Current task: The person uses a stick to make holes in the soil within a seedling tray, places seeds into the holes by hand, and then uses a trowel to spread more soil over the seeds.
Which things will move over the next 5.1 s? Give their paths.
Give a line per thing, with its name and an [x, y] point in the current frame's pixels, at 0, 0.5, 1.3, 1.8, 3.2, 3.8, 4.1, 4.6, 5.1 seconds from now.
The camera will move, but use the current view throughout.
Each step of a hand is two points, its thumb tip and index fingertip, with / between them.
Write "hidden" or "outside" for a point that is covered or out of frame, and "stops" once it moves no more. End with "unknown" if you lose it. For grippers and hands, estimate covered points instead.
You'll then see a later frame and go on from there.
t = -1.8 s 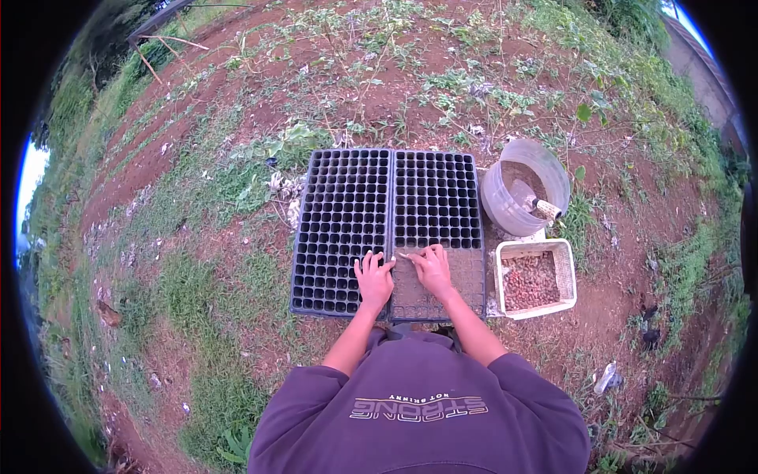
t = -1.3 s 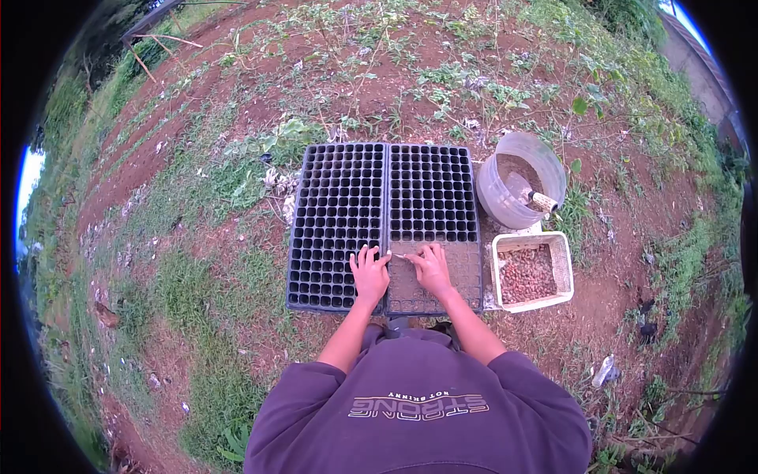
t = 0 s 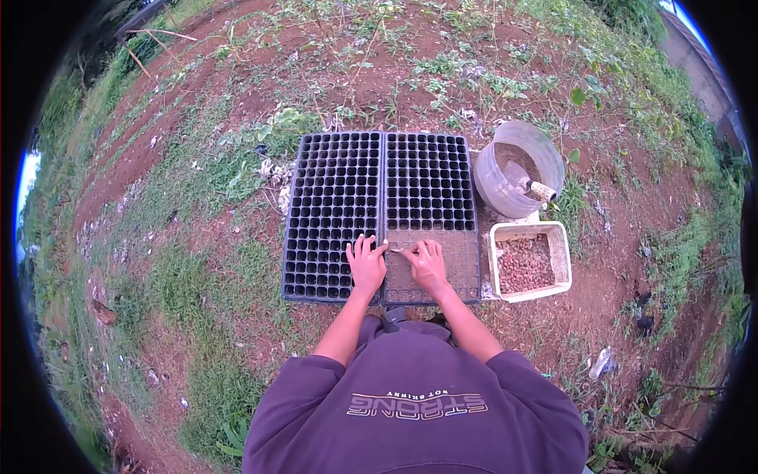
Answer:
thin wooden stick: [404, 251] [404, 249] [412, 242] [426, 246] [456, 243] stops
right hand: [415, 260]/[404, 250] [414, 257]/[404, 249] [417, 254]/[408, 243] [434, 252]/[428, 244] [536, 188]/[540, 180] [538, 179]/[541, 177] [538, 182]/[540, 177] [547, 178]/[549, 178] [549, 182]/[553, 176]

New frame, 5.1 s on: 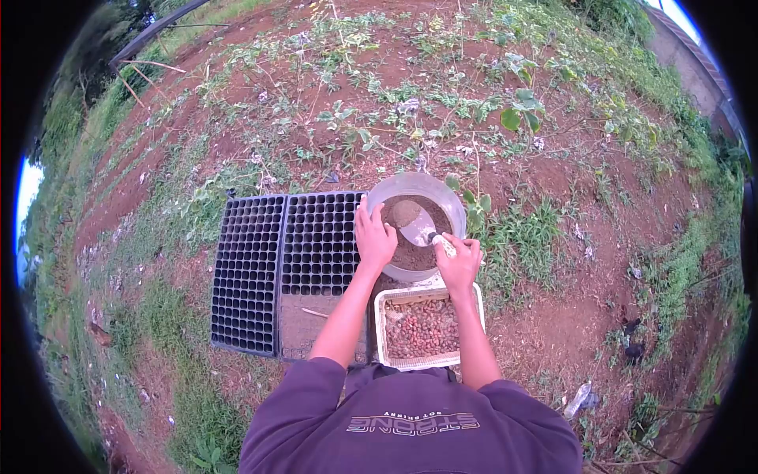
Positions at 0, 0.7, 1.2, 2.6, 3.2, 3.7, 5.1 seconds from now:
metal trowel with pale handle: [430, 236] [366, 255] [349, 308] [351, 322] [370, 289] [428, 232] [409, 256]
left hand: [386, 226]/[379, 204] [302, 285]/[296, 271] [307, 303]/[305, 286] [326, 306]/[322, 285] [325, 271]/[322, 252] [387, 227]/[363, 201] [332, 262]/[314, 243]
right hand: [439, 244]/[448, 235] [386, 271]/[397, 258] [360, 322]/[369, 313] [364, 330]/[372, 326] [386, 311]/[396, 301] [430, 243]/[436, 231] [423, 270]/[431, 260]

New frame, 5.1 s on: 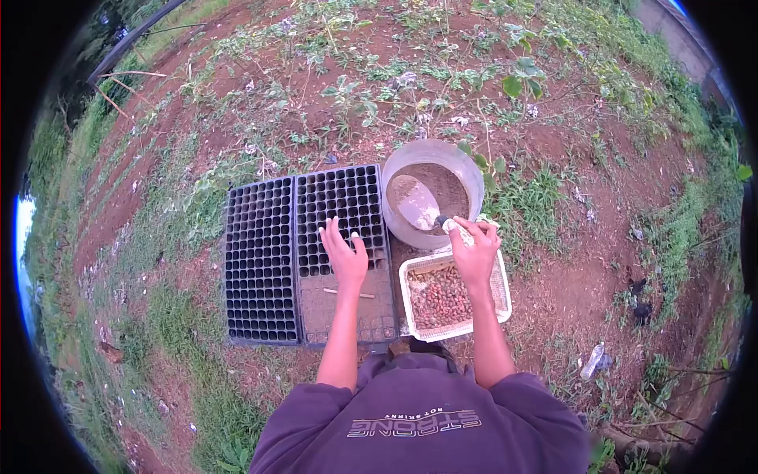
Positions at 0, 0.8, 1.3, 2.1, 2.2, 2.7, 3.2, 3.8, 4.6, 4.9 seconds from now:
metal trowel with pale handle: [436, 219] [389, 291] [386, 296] [386, 289] [387, 292] [379, 280] [376, 286] [376, 291] [457, 206] [454, 205]
left hand: [354, 236]/[334, 218] [345, 291]/[340, 274] stops
right hand: [450, 233]/[457, 222] [403, 304]/[410, 293] [399, 307]/[406, 298] [399, 294]/[405, 289] [401, 301]/[407, 294] [385, 292]/[389, 283] [378, 304]/[384, 291] [381, 308]/[388, 294] [463, 222]/[464, 208] [459, 217]/[456, 205]

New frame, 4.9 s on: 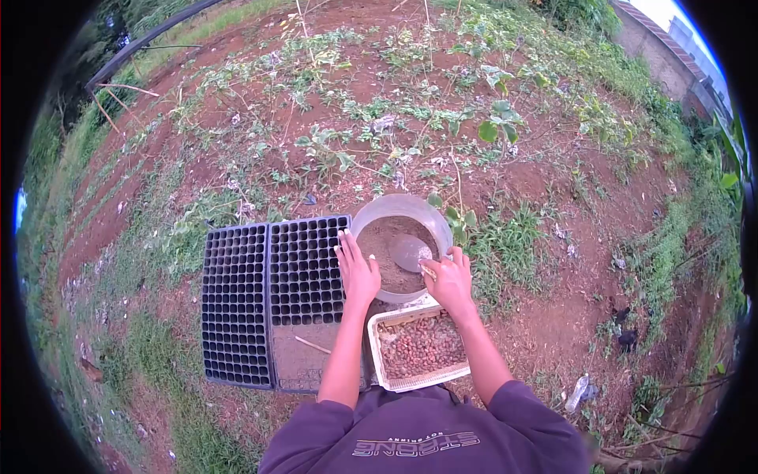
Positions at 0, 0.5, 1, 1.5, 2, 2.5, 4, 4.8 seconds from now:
metal trowel with pale handle: [422, 262] [408, 265] [416, 265] [419, 267] [392, 283] [354, 340] [369, 348] [369, 347]
left hand: [371, 258]/[345, 232] [367, 259]/[344, 233] [367, 260]/[344, 231] [364, 262]/[341, 237] [319, 300]/[295, 283] [304, 333]/[295, 317] [328, 340]/[321, 320] unknown
right hand: [426, 274]/[424, 261] [414, 275]/[414, 263] [424, 277]/[427, 264] [427, 279]/[433, 266] [404, 302]/[411, 285] [368, 361]/[373, 347] [375, 365]/[378, 354] [373, 363]/[376, 353]

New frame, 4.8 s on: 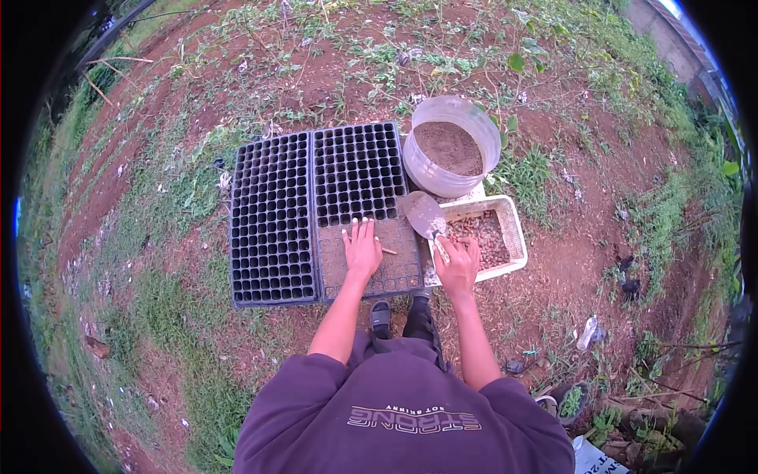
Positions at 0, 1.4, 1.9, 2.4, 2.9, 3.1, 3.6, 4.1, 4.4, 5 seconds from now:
metal trowel with pale handle: [434, 231] [421, 226] [410, 224] [409, 222] [402, 218] [397, 229] [399, 240] [404, 238] [415, 211] [482, 158]
right hand: [437, 249]/[441, 237] [425, 241]/[430, 230] [413, 238]/[418, 226] [411, 238]/[416, 226] [407, 232]/[411, 219] [404, 243]/[407, 232] [402, 256]/[405, 245] [405, 254]/[408, 242] [426, 219]/[431, 210] [494, 163]/[504, 158]

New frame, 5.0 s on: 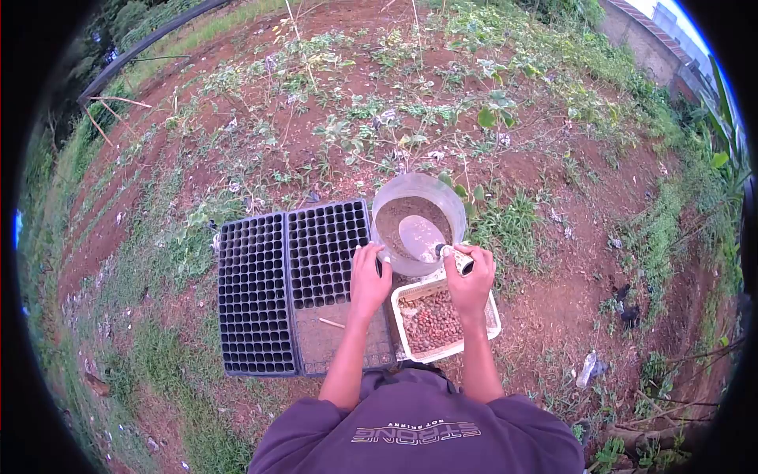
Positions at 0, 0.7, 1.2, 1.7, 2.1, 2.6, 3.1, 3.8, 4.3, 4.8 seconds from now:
thin wooden stick: [334, 324] [334, 324] [334, 324] [334, 324] [334, 324] [344, 329] [376, 321] [380, 306] [375, 311] [386, 303]
metal trowel with pale handle: [436, 249] [425, 232] stops
left hand: [385, 262]/[380, 246] [404, 248]/[381, 220] [402, 249]/[386, 224] [394, 280]/[380, 261] [380, 323]/[381, 312] [356, 334]/[356, 328] [370, 320]/[371, 316] [369, 309]/[369, 303] [362, 310]/[360, 302] [360, 306]/[355, 289]
right hand: [447, 255]/[458, 248] [429, 240]/[434, 232] [432, 242]/[440, 225] [433, 250]/[445, 231] [420, 305]/[425, 289] [379, 336]/[380, 331] [378, 323]/[378, 310] [382, 308]/[385, 302] [379, 310]/[376, 306] [383, 304]/[381, 298]

